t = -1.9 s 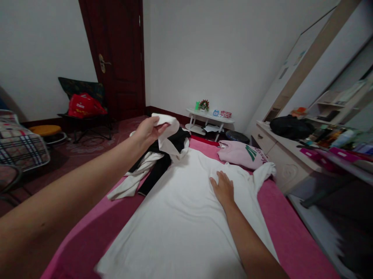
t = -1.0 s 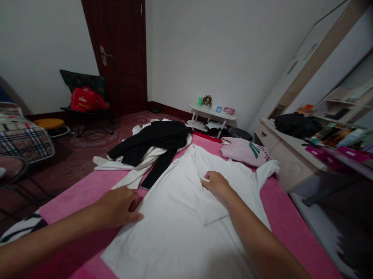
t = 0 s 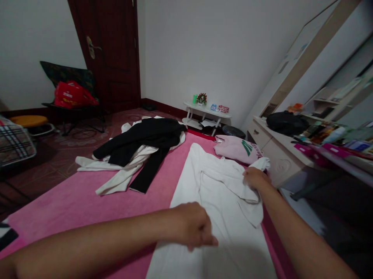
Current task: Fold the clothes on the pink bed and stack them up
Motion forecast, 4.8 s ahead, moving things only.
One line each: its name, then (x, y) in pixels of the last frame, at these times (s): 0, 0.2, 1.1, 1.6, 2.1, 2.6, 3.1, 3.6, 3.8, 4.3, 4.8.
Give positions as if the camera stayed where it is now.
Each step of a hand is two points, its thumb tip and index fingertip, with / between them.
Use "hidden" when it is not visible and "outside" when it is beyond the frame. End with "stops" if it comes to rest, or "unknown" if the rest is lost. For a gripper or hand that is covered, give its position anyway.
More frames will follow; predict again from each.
white long-sleeved shirt: (219, 208) (213, 207) (213, 199) (206, 206) (207, 221) (215, 210) (215, 208) (217, 204) (216, 212) stops
left hand: (212, 223)/(206, 227) (201, 181)/(203, 167) (207, 187)/(206, 174) (194, 171)/(200, 167) (194, 172)/(199, 167) (203, 176)/(203, 175) (204, 172)/(207, 168) (204, 166)/(202, 157) (205, 175)/(204, 164) (205, 182)/(209, 172) (205, 175)/(207, 171)
right hand: (245, 173)/(245, 174) (230, 166)/(228, 162) (206, 156)/(203, 153) (197, 154)/(196, 151) (205, 203)/(198, 197) (201, 241)/(189, 236) (205, 256)/(192, 248) (208, 228)/(202, 224) (243, 196)/(239, 191) (277, 193)/(282, 200) unknown

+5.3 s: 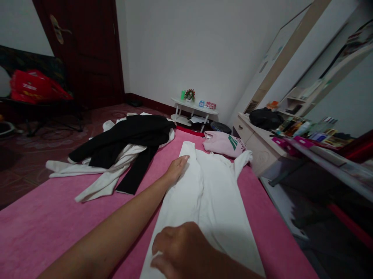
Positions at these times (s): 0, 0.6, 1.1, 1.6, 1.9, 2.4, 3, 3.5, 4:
white long-sleeved shirt: (205, 201) (201, 215) (200, 196) (199, 204) (199, 217) (205, 209) (207, 207) (207, 200) (207, 199)
left hand: (188, 157)/(190, 157) (191, 170)/(194, 167) (192, 171)/(191, 161) (191, 172)/(190, 162) (193, 179)/(191, 165) (183, 224)/(191, 200) outside/(172, 278) (178, 226)/(171, 230) (173, 222)/(180, 212)
right hand: (149, 268)/(156, 255) (185, 202)/(181, 200) (187, 154)/(186, 150) (186, 155)/(185, 151) (196, 188)/(193, 174) outside outside (199, 215)/(199, 216) (197, 222)/(194, 212)

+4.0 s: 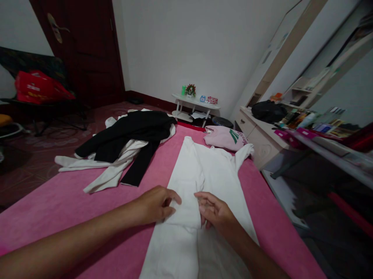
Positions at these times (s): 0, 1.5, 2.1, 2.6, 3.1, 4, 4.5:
white long-sleeved shirt: (207, 188) (209, 190) (205, 200) (202, 202) (194, 197) (197, 191) (197, 191)
left hand: (175, 210)/(182, 201) (203, 194)/(206, 180) (193, 184)/(203, 173) (184, 161)/(193, 161) (181, 136)/(187, 136) (209, 181)/(207, 169) (208, 180)/(207, 168)

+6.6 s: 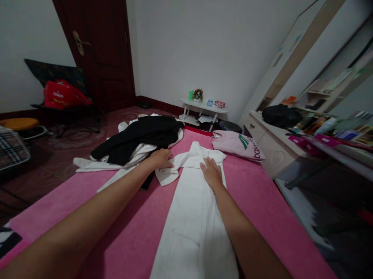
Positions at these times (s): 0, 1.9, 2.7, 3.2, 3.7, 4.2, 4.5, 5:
white long-sleeved shirt: (195, 203) (200, 198) (199, 211) (200, 213) (201, 212) (206, 207) (207, 212) (202, 212)
right hand: (202, 164)/(204, 159) (213, 161)/(220, 153) (211, 171)/(208, 162) outside/(202, 276) (213, 200)/(209, 194) (227, 224)/(222, 210) (226, 216)/(220, 201) (216, 223)/(206, 204)

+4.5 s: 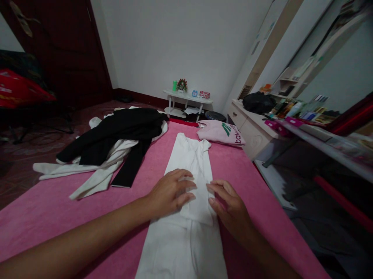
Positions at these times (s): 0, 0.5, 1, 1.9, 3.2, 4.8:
white long-sleeved shirt: (191, 198) (188, 199) (186, 197) (196, 178) (190, 174) (189, 154)
left hand: (195, 198)/(198, 185) (180, 210)/(192, 184) (155, 207)/(173, 210) (178, 161)/(172, 173) (180, 152)/(176, 142) (196, 187)/(201, 174)
right hand: (209, 198)/(203, 186) (201, 206)/(191, 191) (209, 271)/(188, 263) unknown

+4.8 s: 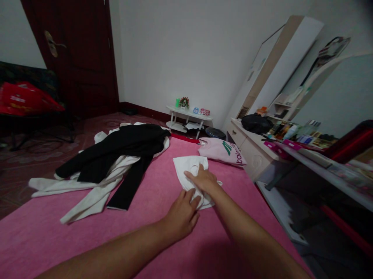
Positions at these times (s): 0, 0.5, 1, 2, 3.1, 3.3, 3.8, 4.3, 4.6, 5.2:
white long-sleeved shirt: (192, 177) (191, 173) (225, 138) (223, 142) (223, 147) (220, 147) (225, 148) stops
black long-sleeved top: (119, 147) (119, 147) (119, 147) (119, 147) (119, 147) (119, 147) (119, 147) (131, 143) (134, 143) (166, 191)
left hand: (198, 213)/(203, 198) (196, 214)/(209, 199) (195, 207)/(205, 197) (198, 207)/(202, 203) (198, 206)/(204, 203) (198, 207)/(204, 202) (195, 207)/(200, 203) (125, 141)/(122, 138) (123, 137)/(121, 136) (204, 234)/(199, 227)
right hand: (185, 172)/(201, 164) (198, 177)/(199, 165) (237, 141)/(232, 127) (228, 145)/(228, 145) (222, 150)/(226, 145) (219, 154)/(223, 149) (194, 181)/(196, 171) (195, 180)/(196, 172) (195, 180)/(196, 172) (219, 172)/(215, 169)

